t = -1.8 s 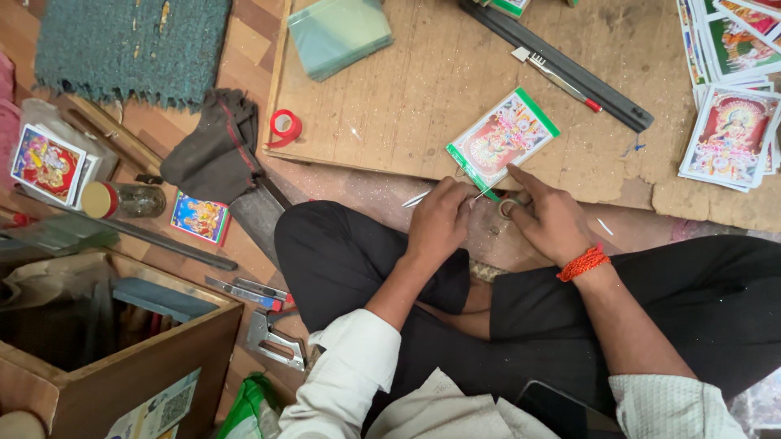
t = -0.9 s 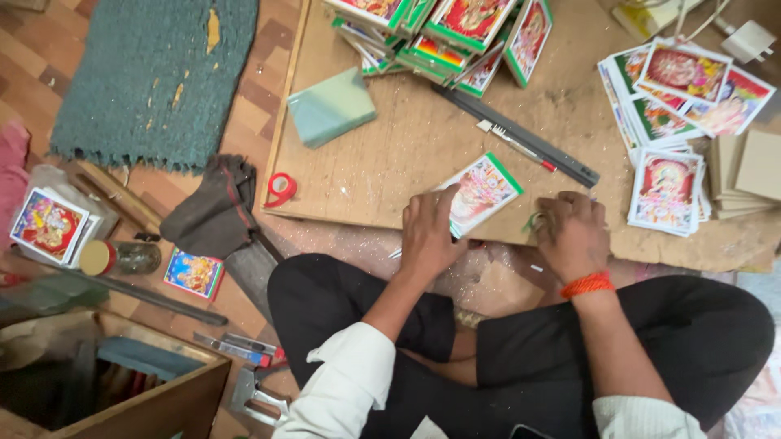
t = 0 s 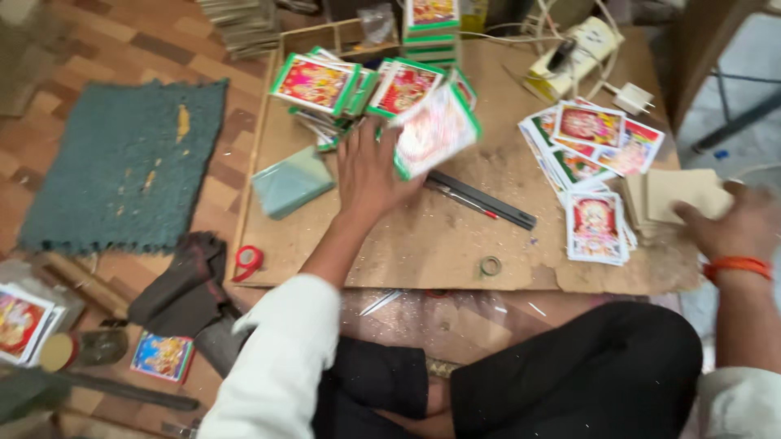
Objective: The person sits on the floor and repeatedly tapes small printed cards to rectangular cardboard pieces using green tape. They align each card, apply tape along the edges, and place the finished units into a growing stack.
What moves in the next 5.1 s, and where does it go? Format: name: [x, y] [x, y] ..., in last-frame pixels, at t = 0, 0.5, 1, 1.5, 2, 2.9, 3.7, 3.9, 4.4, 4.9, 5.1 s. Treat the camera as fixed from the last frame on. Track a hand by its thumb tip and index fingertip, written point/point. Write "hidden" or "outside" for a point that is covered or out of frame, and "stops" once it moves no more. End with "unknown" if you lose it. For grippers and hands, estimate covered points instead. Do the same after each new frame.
deity card on cardboard with green taped edges: [433, 129] [404, 90] [404, 90] [404, 90] [404, 90] [404, 90] [404, 90] [404, 90] [404, 90] hidden hidden
rectangular cardboard piece: [683, 195] [694, 189] [420, 252] [420, 253] [420, 253] [420, 253] [420, 250] [418, 251] [424, 248] stops
printed red and white deity card: [594, 226] [594, 226] [594, 226] [594, 226] [595, 229] [467, 219] [420, 257] [422, 255] [424, 249] stops
left hand: [421, 170]/[396, 128] [391, 257]/[379, 233] [407, 301]/[399, 272] [412, 298]/[406, 271] [412, 298]/[406, 272] [404, 290]/[395, 265] [406, 272]/[388, 253] [402, 268]/[387, 248] [401, 260]/[388, 245] stops
right hand: [670, 204]/[723, 187] [715, 196]/[742, 179] [481, 233]/[469, 214] [591, 231]/[595, 183] [589, 234]/[585, 178] [514, 201]/[512, 191] [462, 240]/[459, 225] [471, 238]/[470, 223] [474, 236]/[476, 224] [478, 236]/[480, 226] [479, 237]/[483, 228]

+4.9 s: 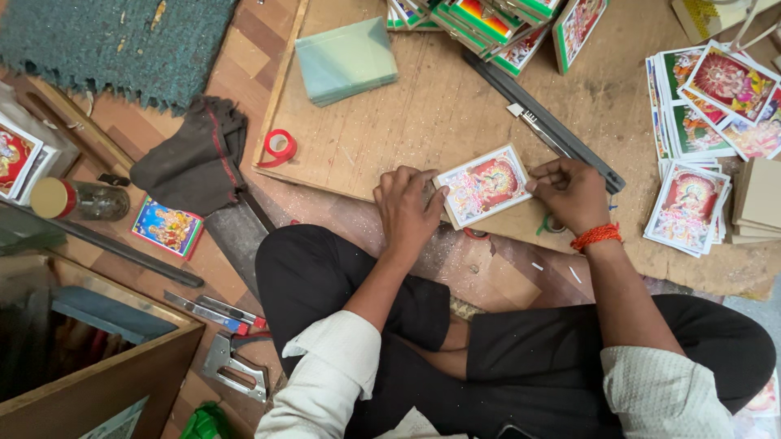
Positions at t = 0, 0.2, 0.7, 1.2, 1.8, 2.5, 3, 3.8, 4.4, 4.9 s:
green tape roll: [553, 224] [553, 224] [553, 224] [553, 224] [553, 224] [499, 238] [490, 243] [475, 255] stops
left hand: [446, 190]/[435, 173] [445, 191]/[435, 174] [445, 193]/[438, 173] [445, 193]/[437, 173] [444, 190]/[436, 169] [488, 268]/[489, 247] [469, 250]/[474, 246] [434, 182]/[430, 181] [436, 183]/[429, 169] [447, 197]/[433, 151]
right hand: [531, 185]/[537, 174] [532, 186]/[538, 177] [531, 183]/[538, 177] [531, 182]/[537, 177] [553, 180]/[553, 172] [507, 238]/[503, 228] [499, 243]/[500, 229] [470, 258]/[469, 239] [468, 259]/[463, 234] [470, 259]/[462, 233]

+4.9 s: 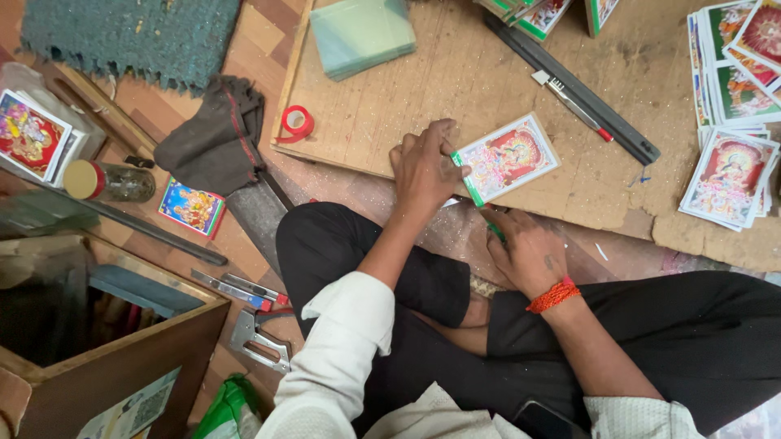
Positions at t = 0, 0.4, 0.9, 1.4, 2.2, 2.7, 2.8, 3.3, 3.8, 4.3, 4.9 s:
green tape roll: [495, 230] [502, 227] [507, 221] [504, 223] [502, 222] [509, 216] [509, 215] [472, 245] [515, 235] [546, 213] [542, 200]
small metal scissors: [451, 201] [451, 201] [451, 201] [451, 201] [475, 212] [472, 217] [470, 219] [456, 223] stops
rectangular cardboard piece: [506, 160] [506, 160] [506, 160] [506, 160] [506, 160] [502, 160] [502, 160] [510, 167] [513, 151] [520, 178] [532, 180]
printed red and white deity card: [506, 160] [506, 160] [506, 160] [506, 160] [506, 160] [502, 160] [502, 160] [510, 167] [513, 151] [520, 178] [532, 179]
left hand: [467, 173]/[453, 125] [419, 143]/[417, 129] [393, 141]/[393, 130] [432, 180]/[441, 164] [460, 213]/[472, 203] [459, 219]/[465, 209] [457, 217]/[461, 210] [500, 149]/[527, 122] [482, 133]/[491, 118] [481, 211]/[474, 178] [501, 227]/[495, 207]
right hand: [490, 236]/[482, 210] [496, 232]/[495, 206] [497, 224]/[506, 185] [500, 223]/[507, 184] [507, 220]/[505, 187] [517, 210]/[508, 185] [518, 213]/[509, 188] [480, 247]/[467, 209] [524, 229]/[515, 210] [557, 206]/[557, 179] [550, 197]/[542, 180]

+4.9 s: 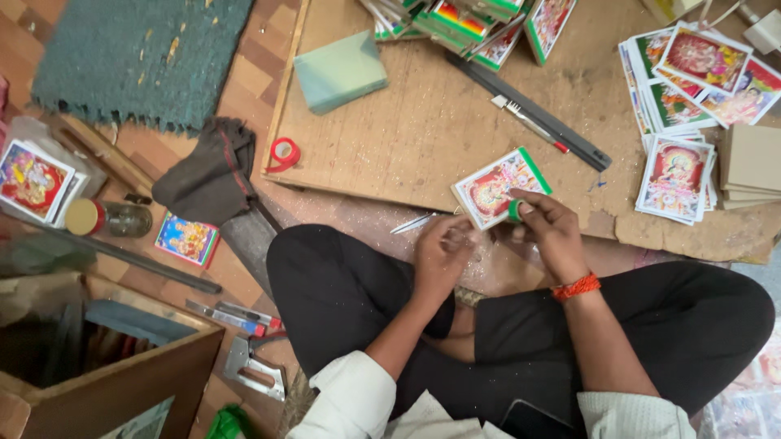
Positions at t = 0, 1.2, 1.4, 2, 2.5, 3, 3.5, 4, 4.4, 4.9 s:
green tape roll: [517, 211] [494, 254] [496, 251] [494, 248] [494, 240] [495, 238] [496, 237] [503, 230] [496, 235] [522, 219]
small metal scissors: [415, 223] [415, 223] [415, 223] [415, 223] [415, 223] [415, 223] [415, 223] [415, 223] [420, 216] [431, 218]
rectangular cardboard piece: [500, 188] [495, 171] [495, 171] [495, 171] [495, 171] [495, 171] [495, 171] [495, 171] [494, 171] [490, 176]
printed red and white deity card: [500, 188] [495, 171] [495, 171] [495, 171] [495, 171] [495, 171] [495, 171] [495, 171] [494, 171] [490, 176]
left hand: [480, 237]/[473, 219] [458, 202]/[453, 202] [454, 190]/[452, 185] [454, 193]/[452, 186] [446, 181]/[449, 174] [474, 198]/[445, 155] [396, 161]/[382, 137] [420, 193]/[425, 185] [465, 232]/[476, 218] [421, 195]/[422, 171]
right hand: [523, 206]/[515, 192] [487, 257]/[493, 249] [491, 255]/[491, 244] [489, 257]/[485, 239] [490, 244]/[482, 226] [487, 244]/[477, 226] [486, 240]/[474, 219] [496, 238]/[503, 204] [498, 235]/[498, 204] [528, 218]/[520, 208]

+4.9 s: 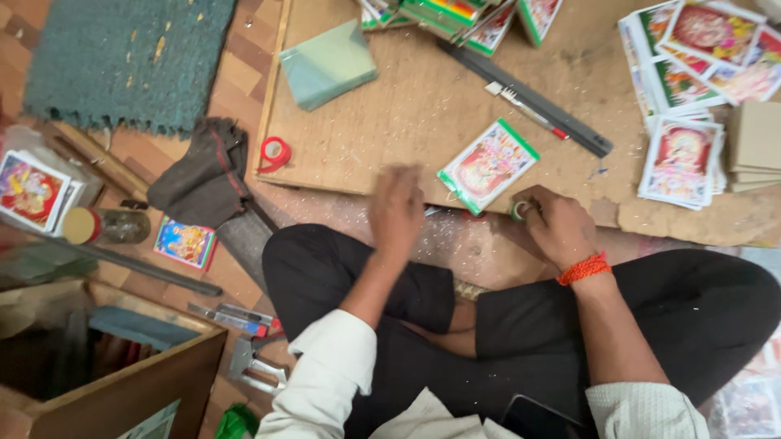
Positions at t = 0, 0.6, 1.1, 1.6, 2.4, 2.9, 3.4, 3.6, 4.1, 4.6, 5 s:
green tape roll: [521, 211] [573, 187] stops
rectangular cardboard piece: [488, 167] [492, 93] hidden hidden hidden hidden hidden hidden hidden hidden hidden
printed red and white deity card: [488, 167] [493, 93] outside outside outside outside outside outside hidden hidden hidden
rectangular cardboard piece: [759, 139] [768, 130] [778, 133] [561, 109] [481, 167] stops
printed red and white deity card: [681, 160] [681, 160] [681, 160] [676, 161] [670, 162] [616, 142] [561, 122] [501, 161] [483, 170] stops
left hand: [417, 189]/[417, 165] [481, 148]/[471, 96] [480, 139]/[466, 108] [421, 211]/[412, 191] [455, 243]/[455, 215] [463, 216]/[457, 200] [444, 192]/[440, 174] [449, 189]/[436, 165] stops
right hand: [528, 208]/[520, 198] [715, 132]/[768, 110] [730, 140]/[778, 147] [621, 116]/[637, 74] [661, 145]/[672, 104] unknown

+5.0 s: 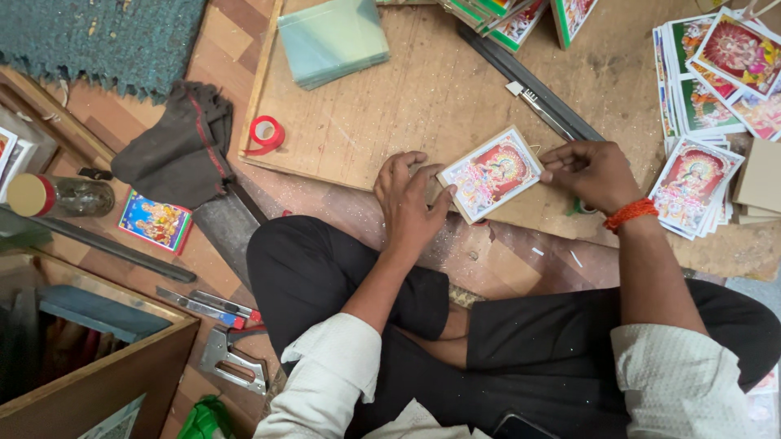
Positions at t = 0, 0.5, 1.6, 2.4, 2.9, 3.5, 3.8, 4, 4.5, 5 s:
green tape roll: [585, 206] [585, 206] [584, 203] [505, 246] [490, 246] [490, 248] [487, 247] [489, 248] [490, 247] [497, 249]
left hand: [453, 191]/[440, 168] [454, 192]/[441, 168] [442, 188]/[433, 163] [477, 220]/[475, 222] [442, 178]/[437, 175] [443, 178]/[436, 174] [443, 178]/[437, 173] [458, 196]/[439, 147] [448, 175]/[435, 130] [394, 153]/[394, 143]
right hand: [544, 177]/[547, 162] [545, 177]/[548, 161] [592, 202]/[598, 191] [499, 248]/[504, 238] [484, 252]/[482, 230] [484, 250]/[479, 227] [482, 250]/[477, 228] [484, 252]/[476, 227] [485, 252]/[477, 227] [488, 246]/[483, 224]

